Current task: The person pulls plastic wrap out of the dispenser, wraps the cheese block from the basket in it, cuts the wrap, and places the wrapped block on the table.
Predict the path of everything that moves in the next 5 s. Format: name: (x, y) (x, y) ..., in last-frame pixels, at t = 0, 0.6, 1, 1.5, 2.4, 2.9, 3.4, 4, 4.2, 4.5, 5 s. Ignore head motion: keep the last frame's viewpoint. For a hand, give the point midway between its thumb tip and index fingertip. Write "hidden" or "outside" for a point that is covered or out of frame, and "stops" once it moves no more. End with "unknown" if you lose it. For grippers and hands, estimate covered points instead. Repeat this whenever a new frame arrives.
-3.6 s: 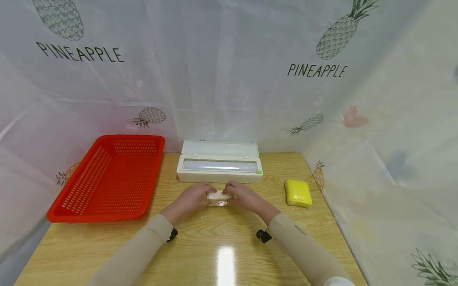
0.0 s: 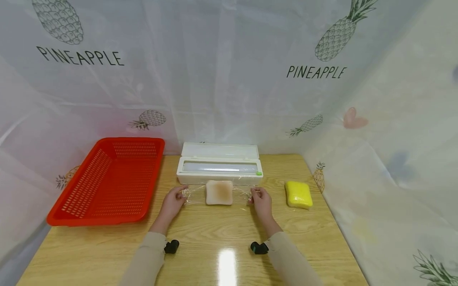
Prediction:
left hand: (186, 195) (184, 195) (187, 194) (187, 194) (190, 188) (224, 183) (251, 179) (260, 175) stops
right hand: (253, 192) (254, 191) (253, 191) (251, 192) (257, 190) (255, 187) (256, 187) (257, 186) (257, 186) (259, 186) (260, 182)

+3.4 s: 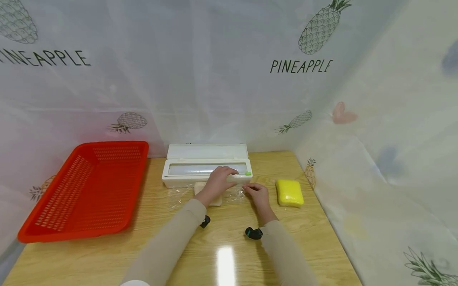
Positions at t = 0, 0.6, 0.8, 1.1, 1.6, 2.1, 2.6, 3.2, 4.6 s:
green slide cutter: (248, 173) (248, 173) (249, 173) (249, 174) (246, 173) (244, 174) (235, 173) (211, 172) hidden
left hand: (239, 180) (249, 175) (250, 175) (251, 176) (248, 176) (246, 176) (236, 177) (212, 178) (170, 173)

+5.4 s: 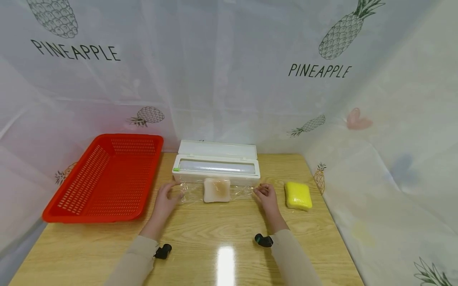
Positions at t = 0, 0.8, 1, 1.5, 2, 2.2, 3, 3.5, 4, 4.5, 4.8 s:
slice of toast: (217, 190) (217, 190) (217, 190) (212, 203) (213, 214) stops
sheet of clear plastic wrap: (217, 191) (216, 191) (216, 191) (212, 204) (213, 214) stops
left hand: (180, 191) (186, 193) (186, 193) (181, 199) (180, 211) (179, 204) (184, 193) (180, 197) (177, 204) (176, 209) (174, 204)
right hand: (259, 190) (245, 194) (245, 195) (246, 210) (247, 218) (249, 213) (247, 202) (249, 206) (250, 212) (249, 218) (249, 217)

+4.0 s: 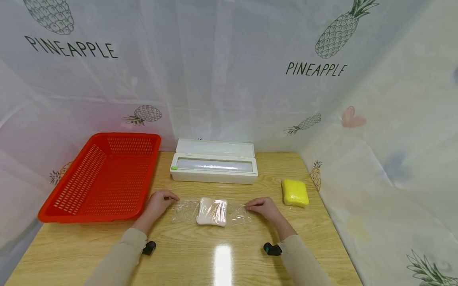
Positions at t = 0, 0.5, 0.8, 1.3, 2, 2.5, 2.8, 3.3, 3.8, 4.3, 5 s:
left hand: (175, 203) (175, 207) (172, 203) (196, 216) (205, 221) (209, 210) (209, 213) (205, 225) (208, 251) (211, 239) (208, 207)
right hand: (248, 210) (248, 215) (247, 214) (224, 208) (221, 211) (227, 215) (229, 219) (229, 235) (227, 249) (230, 241) (226, 209)

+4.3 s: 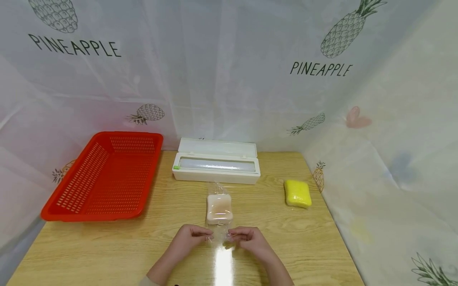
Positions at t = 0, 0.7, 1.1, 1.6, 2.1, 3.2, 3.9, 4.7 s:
left hand: (212, 240) (210, 207) (210, 207) (214, 211) (219, 214) (207, 200) (210, 208) (215, 240)
right hand: (232, 241) (228, 209) (230, 208) (227, 210) (225, 210) (227, 208) (232, 203) (239, 207)

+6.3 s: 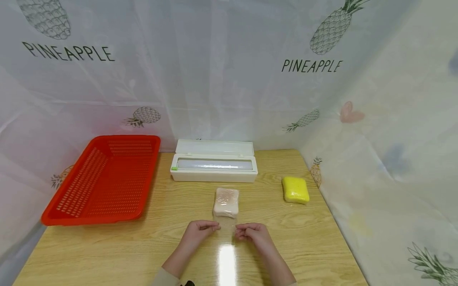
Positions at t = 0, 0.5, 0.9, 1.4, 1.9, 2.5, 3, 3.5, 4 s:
slice of toast: (226, 203) (226, 203) (227, 199) (227, 199) (225, 202) (224, 199) (217, 195) (218, 198) hidden
sheet of clear plastic wrap: (226, 211) (227, 201) (227, 199) (227, 199) (225, 202) (224, 199) (217, 195) (218, 198) hidden
left hand: (218, 229) (219, 204) (222, 202) (222, 205) (219, 195) (220, 193) (211, 190) (213, 198) unknown
right hand: (240, 232) (240, 207) (238, 202) (232, 206) (230, 194) (232, 188) (224, 189) (223, 192) unknown

